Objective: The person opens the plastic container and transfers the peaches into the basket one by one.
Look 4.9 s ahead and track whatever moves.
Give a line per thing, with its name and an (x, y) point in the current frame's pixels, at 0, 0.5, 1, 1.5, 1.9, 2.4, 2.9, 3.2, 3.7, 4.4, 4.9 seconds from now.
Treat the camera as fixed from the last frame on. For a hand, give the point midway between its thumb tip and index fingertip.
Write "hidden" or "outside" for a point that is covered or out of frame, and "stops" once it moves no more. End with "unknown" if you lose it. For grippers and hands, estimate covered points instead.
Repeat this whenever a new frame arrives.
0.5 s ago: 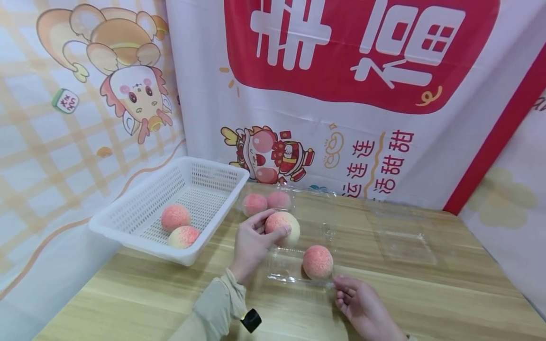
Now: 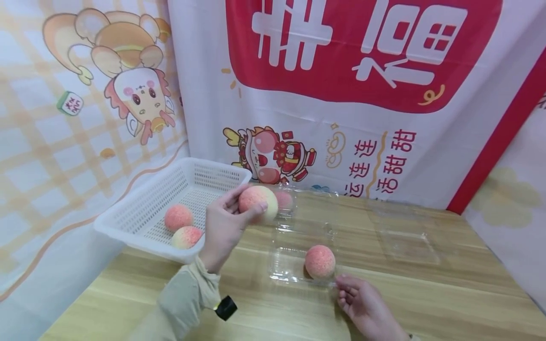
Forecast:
pink and yellow peach: (258, 205) (187, 199) (161, 215) (162, 223) (161, 225) (160, 227) (161, 236) stops
left hand: (254, 195) (184, 188) (162, 203) (162, 211) (162, 212) (160, 214) (164, 213) (165, 211) (195, 206) (273, 234) (304, 244)

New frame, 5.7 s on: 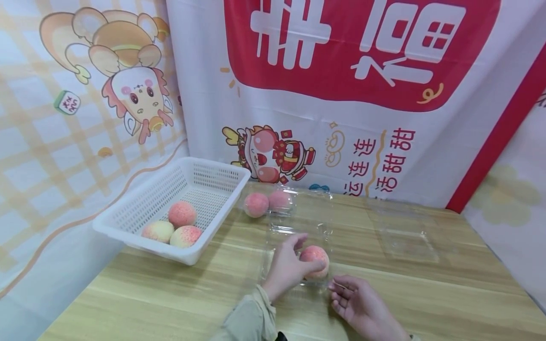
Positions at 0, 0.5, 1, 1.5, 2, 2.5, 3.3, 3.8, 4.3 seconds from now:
left hand: (312, 247) (313, 251) (314, 255) (313, 257) (314, 259) (313, 261) (315, 253) (316, 250) (316, 248)

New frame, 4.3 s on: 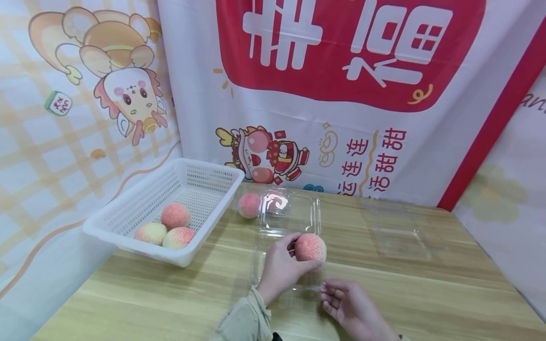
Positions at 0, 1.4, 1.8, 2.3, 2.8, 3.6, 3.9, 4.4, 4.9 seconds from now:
pink and yellow peach: (311, 250) (287, 217) (258, 208) (224, 196) (191, 195) (160, 212) stops
left hand: (310, 247) (284, 213) (254, 203) (220, 191) (186, 191) (158, 205) stops

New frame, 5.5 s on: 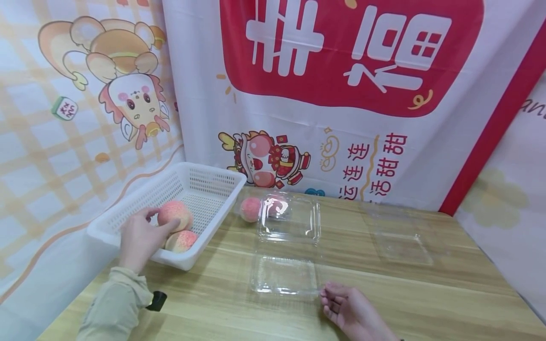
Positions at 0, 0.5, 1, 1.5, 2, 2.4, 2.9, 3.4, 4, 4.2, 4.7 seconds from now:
open clear plastic clamshell container: (288, 251) (288, 251) (288, 251) (288, 251) (285, 253) (284, 252) (284, 252) (288, 252) (297, 252) (306, 247) (329, 227)
left hand: (166, 214) (165, 208) (184, 203) (222, 221) (246, 248) (247, 253) (247, 253) (251, 254) (261, 243) (269, 236) (290, 211)

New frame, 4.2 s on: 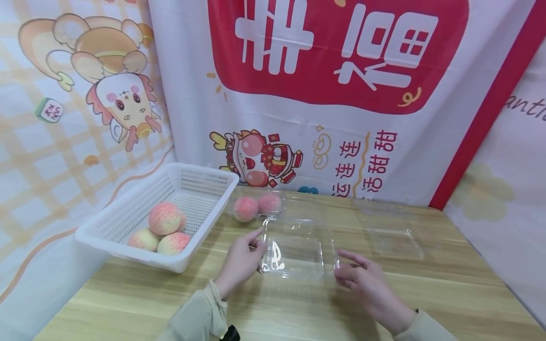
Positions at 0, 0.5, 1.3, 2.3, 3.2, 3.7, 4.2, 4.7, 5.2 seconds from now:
open clear plastic clamshell container: (299, 244) (320, 225) (333, 212) (339, 220) stops
left hand: (262, 235) (283, 210) (300, 204) (307, 217) (280, 210) (250, 223) (230, 209) (228, 212) (233, 212)
right hand: (333, 260) (355, 238) (361, 225) (366, 228) (330, 212) (313, 214) (303, 212) (297, 211) (289, 214)

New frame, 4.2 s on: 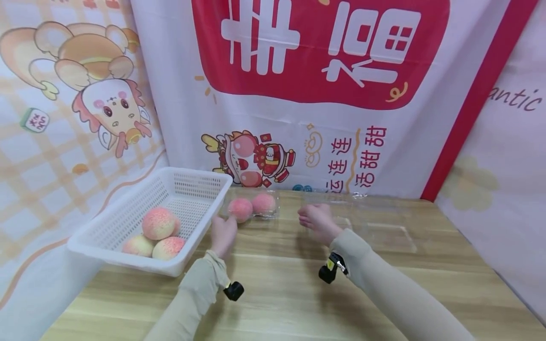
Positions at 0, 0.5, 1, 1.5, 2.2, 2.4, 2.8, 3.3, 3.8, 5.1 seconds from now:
closed clear plastic container with two pink peaches: (253, 207) (253, 207) (255, 208) (257, 208) (263, 203) (267, 203) (271, 201) (277, 200) (281, 207) (278, 250)
left hand: (223, 210) (222, 213) (227, 214) (227, 214) (231, 208) (235, 208) (239, 206) (243, 205) (245, 214) (239, 256)
right hand: (296, 210) (290, 209) (282, 213) (283, 214) (289, 210) (292, 210) (298, 209) (303, 208) (307, 217) (309, 267)

